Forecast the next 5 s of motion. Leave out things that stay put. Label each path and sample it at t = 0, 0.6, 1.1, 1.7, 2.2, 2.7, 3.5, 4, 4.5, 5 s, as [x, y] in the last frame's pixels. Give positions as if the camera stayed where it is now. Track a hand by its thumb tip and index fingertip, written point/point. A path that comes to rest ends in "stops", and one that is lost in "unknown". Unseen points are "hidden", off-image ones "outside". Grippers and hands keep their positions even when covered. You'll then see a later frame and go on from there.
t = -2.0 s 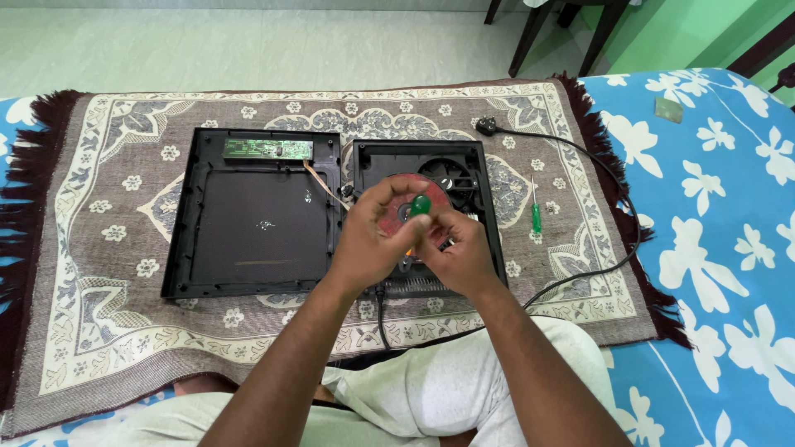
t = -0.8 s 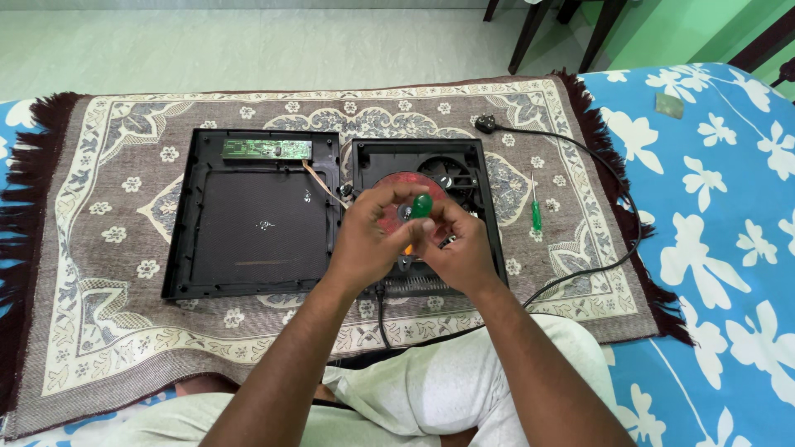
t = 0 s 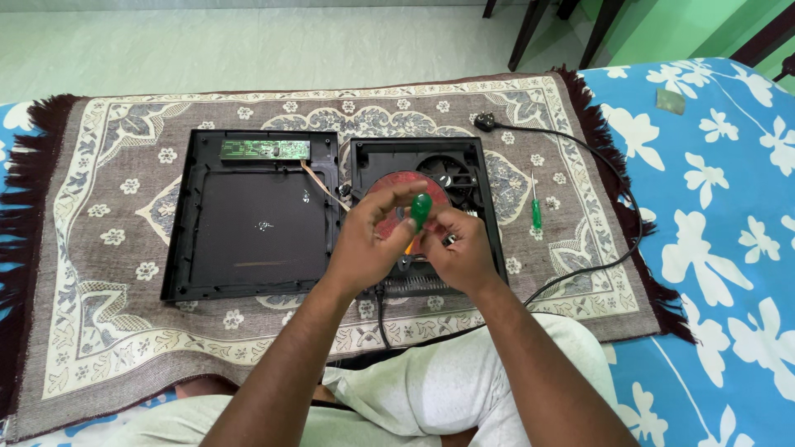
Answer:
large green-handled screwdriver with yellow shaft: [415, 231] [408, 227] [389, 214] [353, 227] [329, 230] [337, 223] stops
left hand: [417, 224]/[420, 192] [418, 219]/[405, 188] [397, 199]/[383, 174] [346, 201]/[336, 185] [300, 221]/[283, 206] [392, 251]/[390, 233] [288, 239]/[280, 234] [54, 357]/[36, 367] [21, 343]/[16, 350] [37, 327]/[30, 332]
right hand: [418, 231]/[412, 225] [413, 265]/[414, 254] [403, 263]/[405, 257] [409, 228]/[412, 231] [406, 234]/[410, 235] [394, 238]/[394, 241] [383, 246]/[383, 252] [383, 255]/[383, 259] [384, 256]/[385, 260] [380, 264]/[382, 266]

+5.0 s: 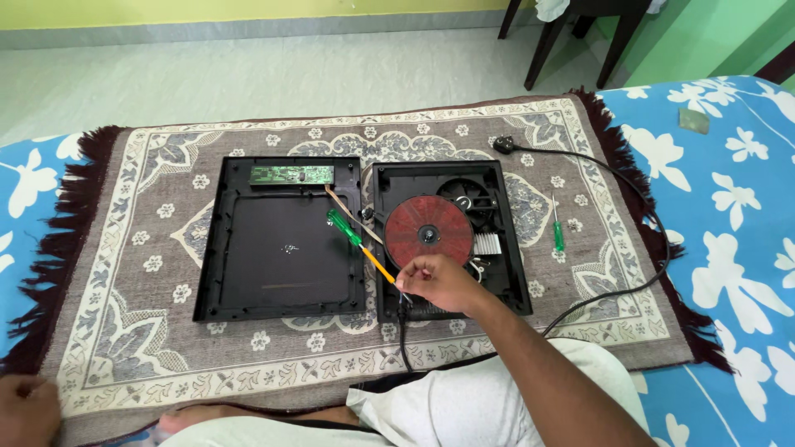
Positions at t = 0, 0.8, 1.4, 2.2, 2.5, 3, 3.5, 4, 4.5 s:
large green-handled screwdriver with yellow shaft: [360, 245] [360, 245] [360, 245] [360, 245] [360, 245] [358, 252] [347, 248] [336, 241] [339, 243]
left hand: [77, 344]/[70, 349] [146, 331]/[135, 315] [328, 279]/[320, 242] [363, 327]/[354, 291] [367, 327]/[356, 292] [367, 314]/[357, 291] [348, 245]/[349, 242] [341, 239]/[336, 244] [343, 242]/[337, 247]
right hand: [401, 285]/[403, 287] [402, 284]/[404, 286] [461, 238]/[464, 235] [485, 242]/[481, 238] [427, 272]/[426, 267] [382, 280]/[391, 275] [363, 277]/[367, 269] [402, 299]/[401, 228] [411, 276]/[393, 233]

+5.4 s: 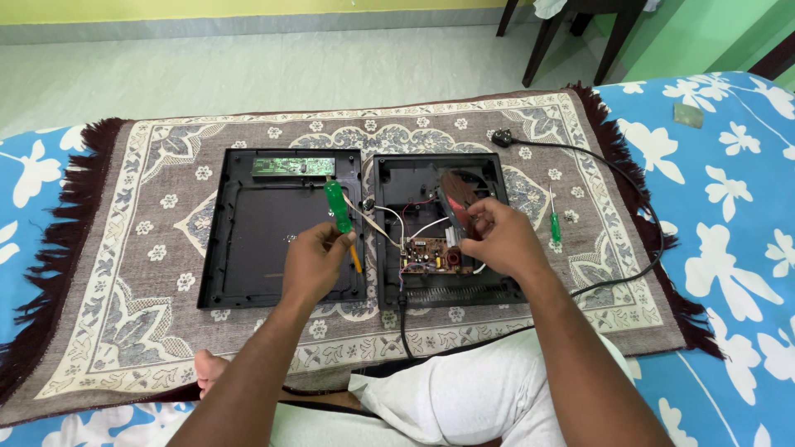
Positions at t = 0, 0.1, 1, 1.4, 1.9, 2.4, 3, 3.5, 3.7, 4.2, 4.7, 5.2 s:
large green-handled screwdriver with yellow shaft: [348, 233] [346, 236] [303, 241] [296, 238] [299, 238] [290, 240] [298, 232] [310, 228] [313, 229] [343, 226] stops
round red copper induction coil: [460, 211] [459, 211] [456, 214] [466, 203] [452, 222] [451, 231] [436, 232] [435, 226] [434, 226] [435, 227] [435, 228] [444, 241]
left hand: [352, 234]/[348, 240] [350, 237]/[345, 244] [308, 240]/[310, 250] [300, 238]/[302, 249] [303, 236]/[304, 245] [297, 240]/[295, 248] [302, 232]/[302, 239] [313, 230]/[314, 237] [318, 229]/[317, 236] [345, 228]/[344, 233] stops
right hand: [462, 246]/[472, 214] [461, 248]/[470, 219] [460, 259]/[469, 227] [466, 240]/[476, 215] [454, 267]/[461, 235] [438, 275]/[449, 245] [481, 236]/[486, 232] [476, 233]/[479, 220] [474, 234]/[479, 220] [425, 258]/[449, 206] [462, 218]/[480, 196] [493, 230]/[489, 217]

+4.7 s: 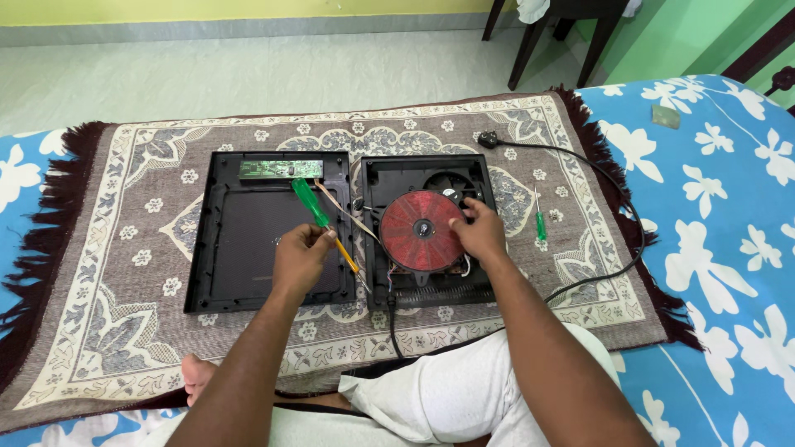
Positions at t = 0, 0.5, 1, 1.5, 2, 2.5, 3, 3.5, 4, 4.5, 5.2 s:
large green-handled screwdriver with yellow shaft: [329, 230] [325, 229] [326, 229] [328, 229] [335, 232] [308, 250] [322, 255] stops
round red copper induction coil: [424, 230] [432, 242] [446, 267] [453, 247] [464, 243] stops
left hand: [332, 233]/[332, 236] [329, 231]/[328, 235] [330, 231]/[330, 236] [332, 232]/[330, 236] [339, 234]/[336, 238] [314, 249]/[307, 258] [332, 253]/[314, 238] [391, 256]/[389, 243] [402, 260]/[391, 251] [409, 257]/[398, 249] [409, 260]/[403, 252]
right hand: [450, 219]/[467, 197] [481, 230]/[476, 218] [502, 279]/[495, 263] [504, 243]/[500, 234] [494, 230]/[502, 215] [407, 248]/[400, 240] [411, 247]/[408, 247] [417, 255]/[415, 252] [417, 262]/[417, 255] [427, 260]/[426, 256] [424, 262]/[427, 255]

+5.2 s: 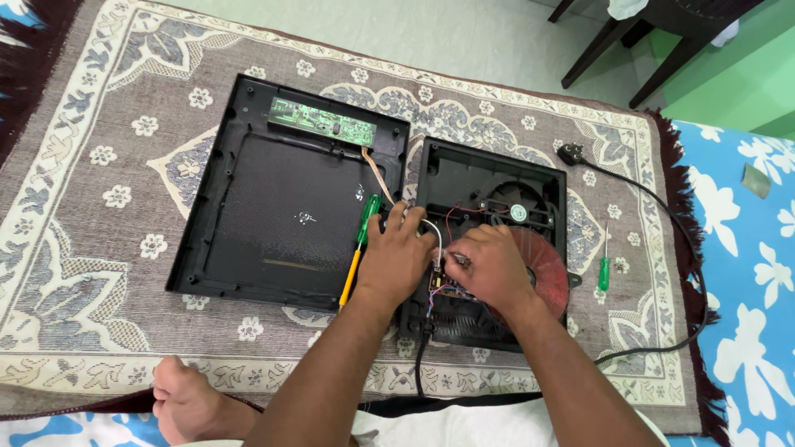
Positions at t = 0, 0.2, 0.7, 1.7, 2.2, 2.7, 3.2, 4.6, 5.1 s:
large green-handled screwdriver with yellow shaft: [359, 248] [359, 248] [359, 248] [359, 248] [359, 248] [359, 248] [359, 248] [331, 225] [474, 243]
round red copper induction coil: [525, 273] [525, 273] [525, 273] [510, 269] [508, 268] [542, 284] [589, 336] [563, 322] [647, 372]
left hand: [432, 255]/[426, 243] [432, 256]/[425, 244] [425, 247]/[420, 235] [445, 267]/[430, 254] [443, 264]/[436, 257] [473, 280]/[469, 280] [525, 358]/[532, 353] [319, 223]/[308, 203] [439, 233]/[443, 203]
right hand: [449, 263]/[454, 256] [462, 246]/[462, 239] [480, 245]/[477, 239] [527, 257]/[526, 249] [538, 254]/[528, 251] [552, 251]/[545, 246] [584, 273]/[570, 254] [560, 268]/[544, 254] [498, 235]/[498, 219]

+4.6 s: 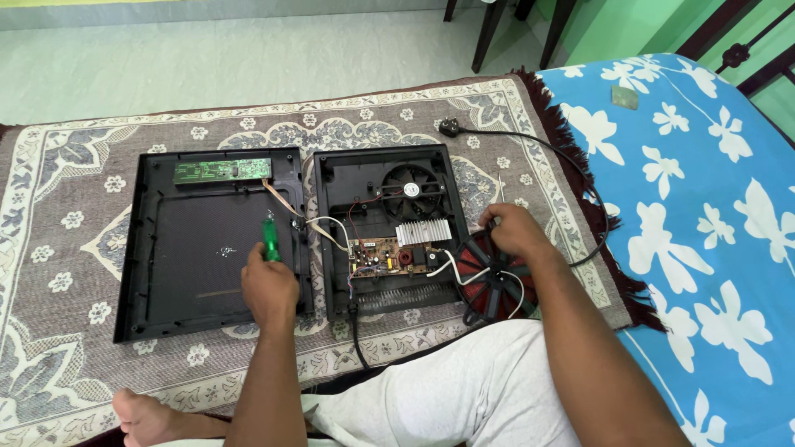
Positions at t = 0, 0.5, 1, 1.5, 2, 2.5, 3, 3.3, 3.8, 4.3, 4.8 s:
large green-handled screwdriver with yellow shaft: [272, 258] [370, 230] [426, 243] [427, 240] [425, 241] [463, 217] [455, 220] stops
left hand: [270, 262]/[257, 248] [366, 235]/[360, 208] [414, 257]/[416, 249] [417, 256]/[420, 249] [415, 255]/[415, 244] [394, 267]/[398, 253] [398, 278]/[399, 267] [397, 278]/[399, 268] [398, 276]/[399, 267] [402, 268]/[403, 257] [451, 206]/[468, 172]
right hand: [499, 233]/[482, 225] [409, 219]/[409, 206] [428, 221]/[430, 223] [430, 231]/[430, 219] [427, 241]/[425, 228] [459, 206]/[466, 202] [450, 207]/[455, 203] [447, 210]/[454, 205] [448, 212]/[454, 207] [447, 216]/[457, 203] [444, 217]/[437, 204]

